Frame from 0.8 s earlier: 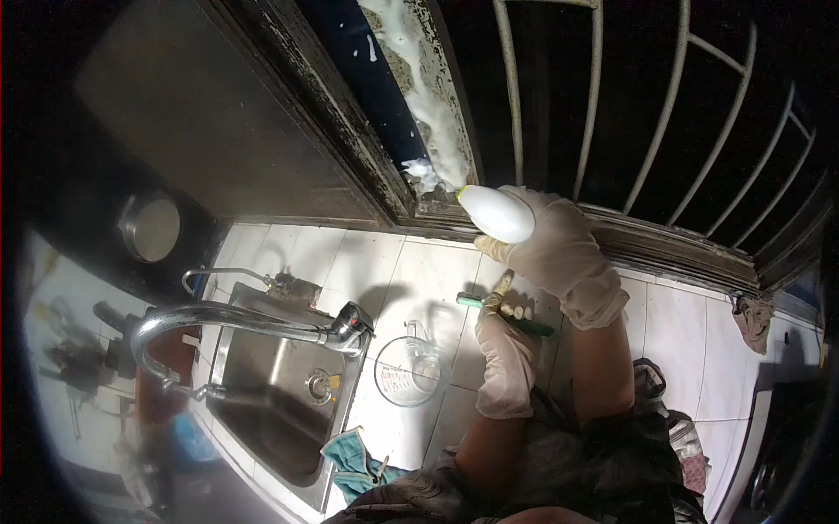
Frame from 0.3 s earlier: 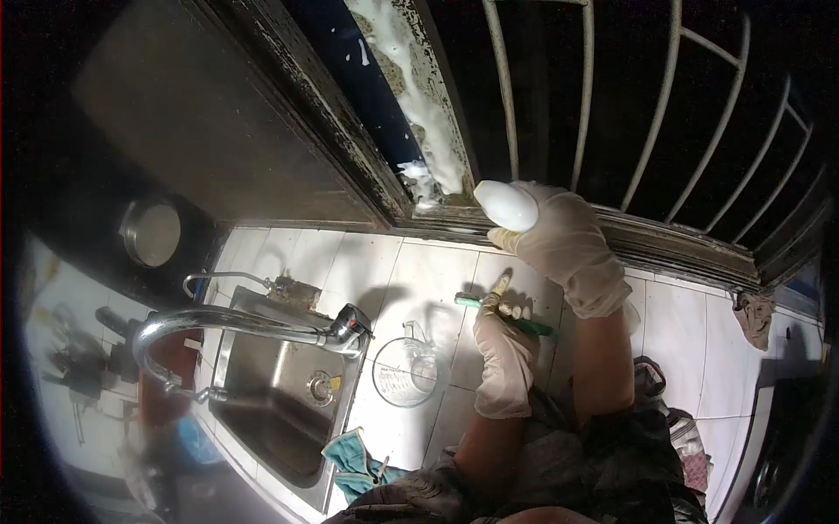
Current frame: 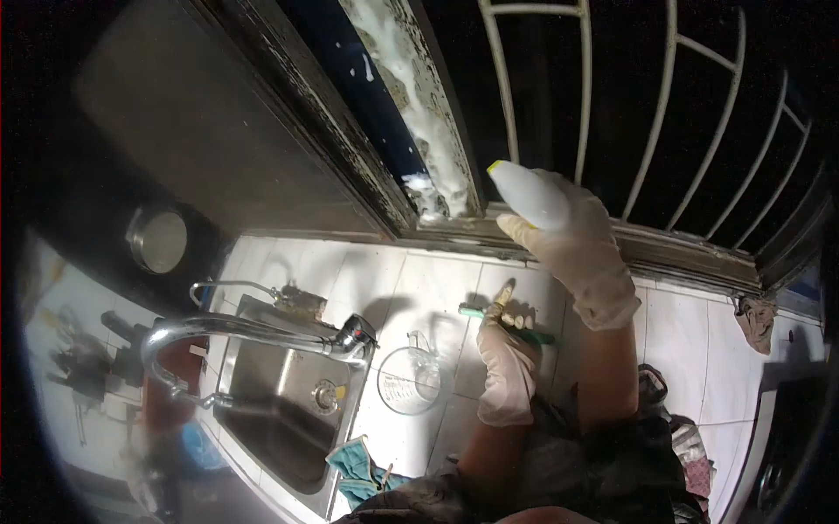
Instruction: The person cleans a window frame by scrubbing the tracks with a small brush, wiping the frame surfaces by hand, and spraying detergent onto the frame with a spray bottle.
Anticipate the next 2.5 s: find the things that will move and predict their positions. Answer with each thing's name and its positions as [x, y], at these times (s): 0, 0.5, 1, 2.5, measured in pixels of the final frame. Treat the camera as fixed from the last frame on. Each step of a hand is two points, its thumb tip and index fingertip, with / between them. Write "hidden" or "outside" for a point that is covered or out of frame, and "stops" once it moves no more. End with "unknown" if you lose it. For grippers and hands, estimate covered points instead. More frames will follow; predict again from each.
white spray bottle with yellow nozzle: [532, 198] [541, 230] [533, 198] [308, 240]
small green brush: [509, 326] [501, 323] [505, 323] [472, 296]
left hand: [508, 297]/[508, 304] [506, 312]/[509, 313] [499, 310]/[505, 306] [461, 274]/[483, 251]
right hand: [506, 222]/[517, 180] [470, 226]/[500, 172] [478, 220]/[502, 164] [492, 292]/[487, 282]

